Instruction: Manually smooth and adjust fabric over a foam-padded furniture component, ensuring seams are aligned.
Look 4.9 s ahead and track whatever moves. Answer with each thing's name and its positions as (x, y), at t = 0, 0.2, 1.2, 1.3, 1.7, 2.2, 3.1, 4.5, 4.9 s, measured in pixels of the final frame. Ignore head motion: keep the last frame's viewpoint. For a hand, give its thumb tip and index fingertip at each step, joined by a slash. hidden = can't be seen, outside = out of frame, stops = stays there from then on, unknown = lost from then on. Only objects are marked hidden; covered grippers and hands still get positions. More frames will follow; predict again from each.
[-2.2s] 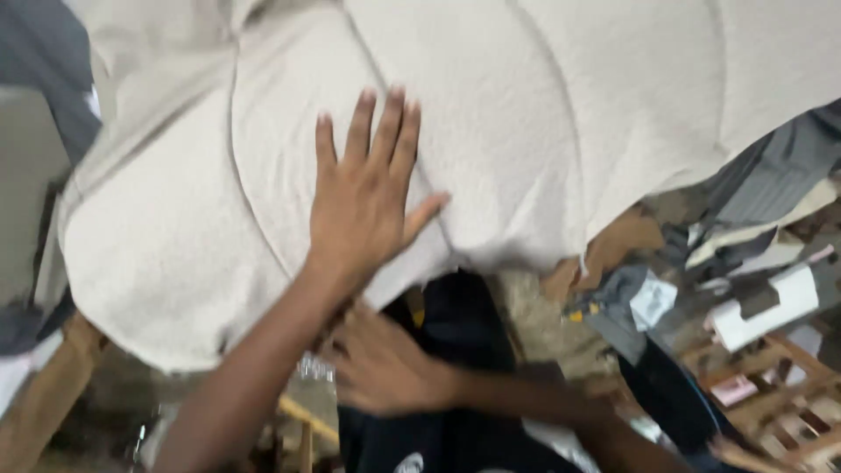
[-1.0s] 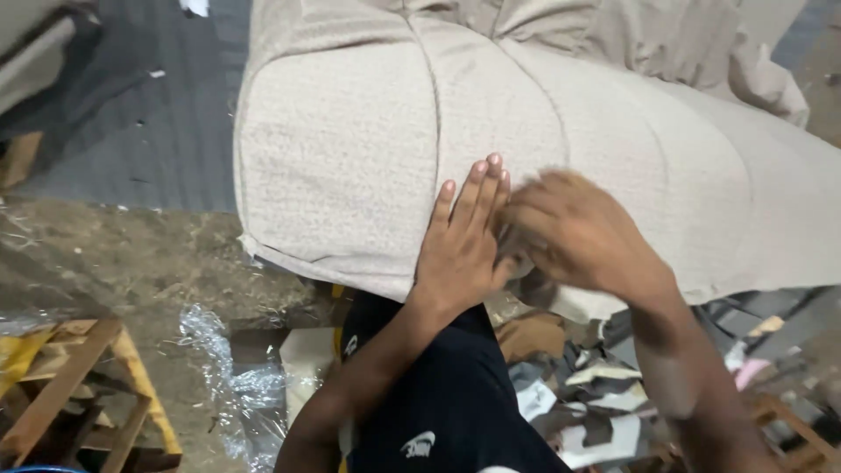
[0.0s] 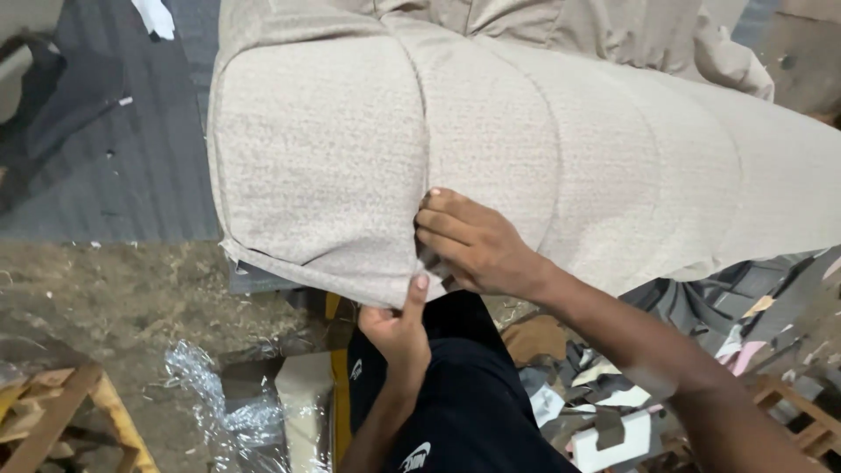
beige seamed upholstery fabric cover: (578, 151) (582, 155) (582, 153) (577, 172) (576, 151) (571, 141) (558, 136) (538, 75) (539, 78)
left hand: (418, 277)/(407, 266) (422, 273)/(420, 267) (391, 262)/(394, 251) (393, 256)/(395, 243) (364, 257)/(359, 236) (324, 278)/(316, 258) (257, 323)/(242, 307) (317, 11)/(312, 22) (325, 12)/(319, 26)
right hand: (436, 264)/(422, 230) (436, 254)/(419, 229) (446, 255)/(436, 242) (447, 265)/(434, 252) (480, 154)/(473, 140) (421, 110)/(421, 99) (426, 179)/(409, 178) (435, 60)/(425, 60) (440, 74)/(435, 75)

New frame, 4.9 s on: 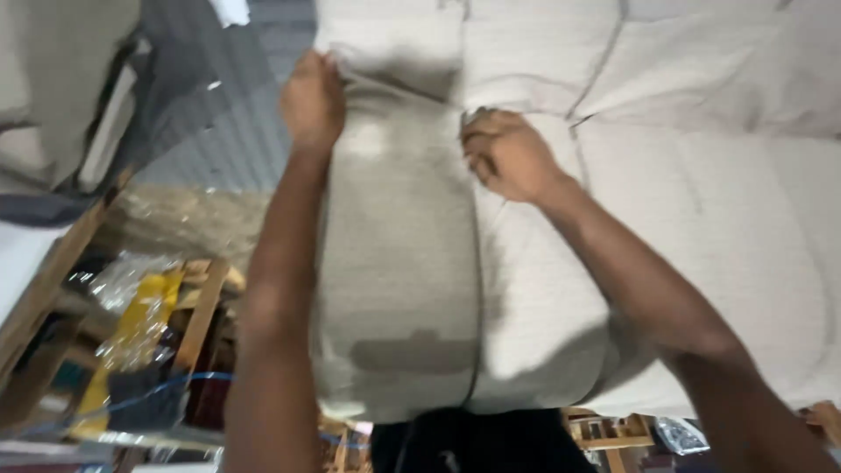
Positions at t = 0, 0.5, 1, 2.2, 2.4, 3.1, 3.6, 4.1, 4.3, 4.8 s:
beige seamed upholstery fabric cover: (624, 177) (631, 170) (638, 181) (602, 207) (591, 214) (594, 292) (623, 315) (585, 376) (607, 307) (597, 189)
left hand: (332, 51)/(327, 66) (357, 72)/(325, 53) (488, 217)/(455, 160) (476, 170)/(479, 130) (477, 165)/(481, 129) (471, 382)/(461, 347) (496, 428)/(499, 380) (498, 429)/(491, 391) (466, 386)/(467, 355) (435, 153)/(441, 128)
right hand: (481, 153)/(475, 152) (463, 133)/(462, 114) (464, 121)/(462, 105) (470, 171)/(476, 154) (475, 171)/(486, 132) (462, 357)/(448, 300) (463, 298)/(463, 261) (444, 248)/(462, 205) (435, 276)/(445, 222) (450, 164)/(450, 152)

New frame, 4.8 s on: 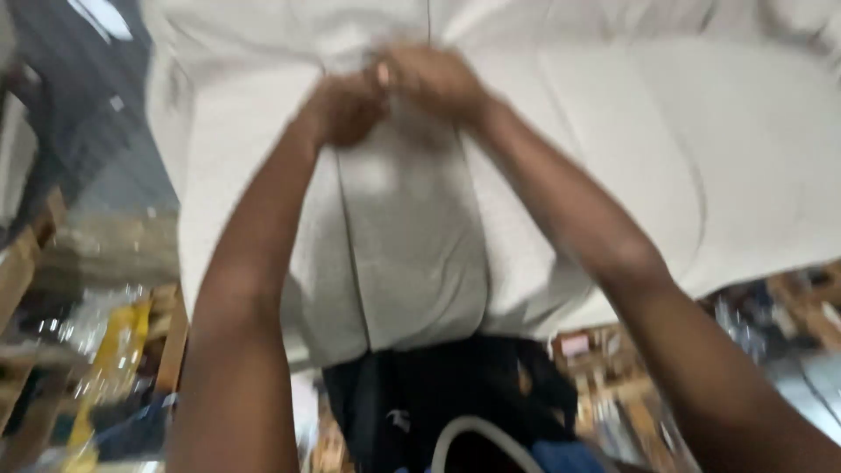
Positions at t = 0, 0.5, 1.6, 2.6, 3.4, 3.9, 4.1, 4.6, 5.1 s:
beige seamed upholstery fabric cover: (539, 112) (526, 175) (621, 275) (558, 204) (623, 286) (651, 259) (667, 258) (688, 246) (673, 249)
right hand: (390, 101)/(390, 94) (455, 348)/(435, 301) (470, 298)/(476, 260) (433, 391)/(433, 367) (506, 355)/(525, 319) (559, 321)/(555, 293) (543, 289)/(570, 253) (581, 319)/(597, 287) (607, 297)/(606, 286)

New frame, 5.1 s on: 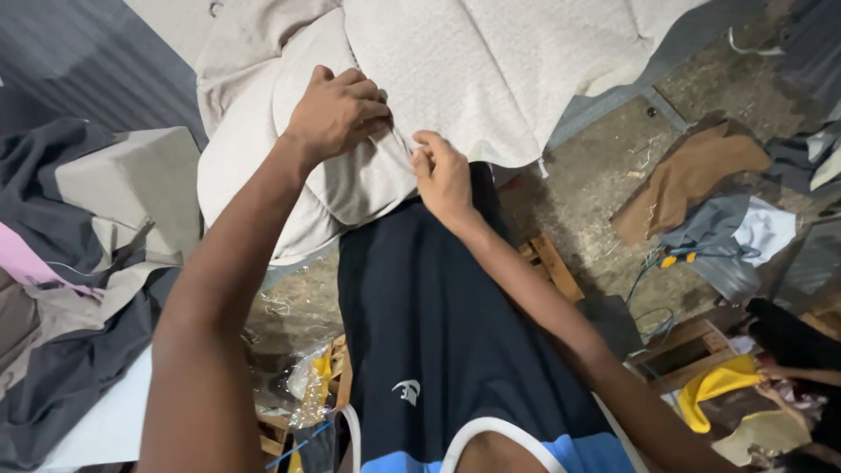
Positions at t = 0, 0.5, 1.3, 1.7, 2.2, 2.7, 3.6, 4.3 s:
beige seamed upholstery fabric cover: (440, 66) (396, 58) (349, 45) (345, 35) (339, 46) (339, 46) (381, 60) (376, 77)
left hand: (380, 127)/(382, 115) (377, 131)/(377, 118) (374, 129)/(436, 70) (375, 120)/(430, 60) (377, 119)/(421, 64) (371, 138)/(420, 64) (353, 102)/(379, 24) (360, 145)/(354, 66)
right hand: (410, 155)/(408, 145) (397, 147)/(411, 129) (384, 135)/(403, 110) (393, 139)/(406, 113) (402, 151)/(412, 128) (394, 152)/(410, 123) (387, 144)/(402, 124) (373, 141)/(372, 114)

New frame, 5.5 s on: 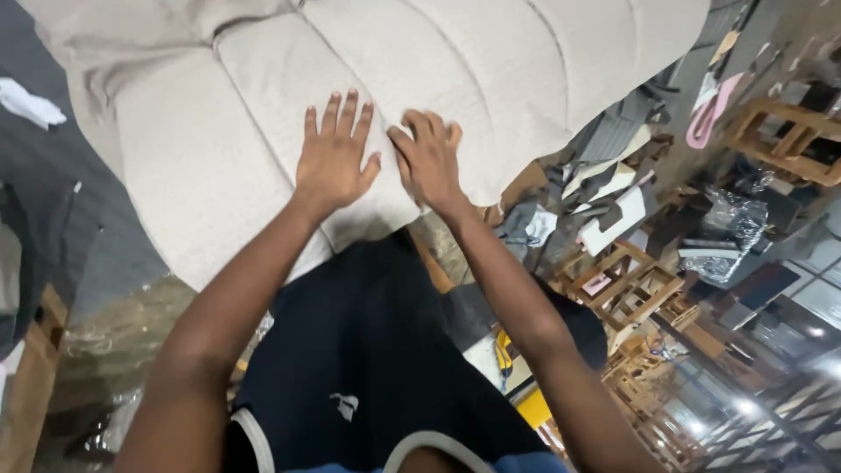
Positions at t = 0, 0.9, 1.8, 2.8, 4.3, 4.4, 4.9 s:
beige seamed upholstery fabric cover: (414, 79) (479, 125) (399, 93) (368, 100) (382, 81) (380, 81) (366, 89)
left hand: (380, 161)/(366, 106) (421, 221)/(396, 195) (374, 211)/(364, 200) (377, 210)/(365, 201) (369, 177)/(347, 172) (370, 177)/(346, 174) (373, 182)/(359, 177)
right hand: (395, 154)/(389, 139) (412, 172)/(402, 158) (345, 153)/(335, 150) (369, 205)/(368, 154) (359, 149)/(347, 123) (362, 154)/(347, 134) (384, 177)/(358, 167)

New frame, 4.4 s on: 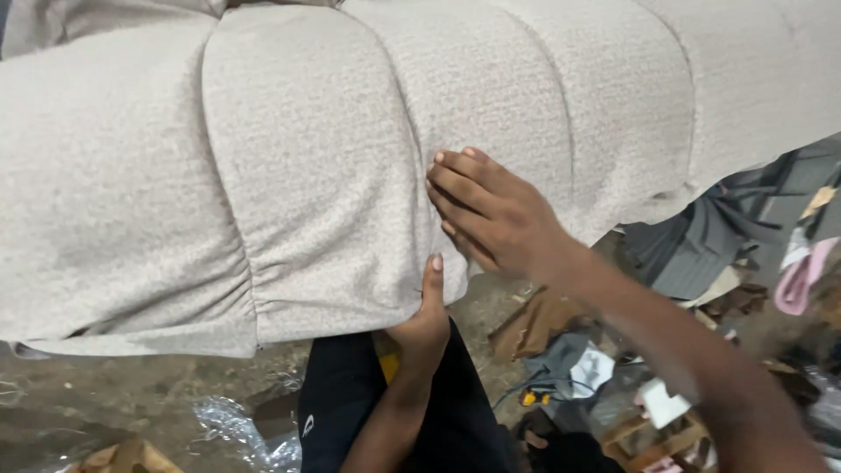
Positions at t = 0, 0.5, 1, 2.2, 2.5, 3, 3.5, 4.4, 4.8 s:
beige seamed upholstery fabric cover: (499, 112) (499, 106) (523, 100) (503, 46) (530, 71) outside outside outside outside
left hand: (437, 261)/(397, 249) (447, 271)/(418, 258) (447, 266)/(412, 251) (437, 261)/(401, 282) (395, 227)/(323, 245) (411, 157)/(354, 101) (411, 141)/(346, 107) (402, 149)/(352, 111) (391, 138)/(332, 126)
right hand: (446, 221)/(430, 184) (488, 268)/(441, 242) (497, 225)/(462, 210) (507, 205)/(441, 179) (522, 280)/(466, 252) (428, 85)/(397, 74) (466, 86)/(424, 32) (444, 122)/(472, 8) (367, 137)/(370, 25)

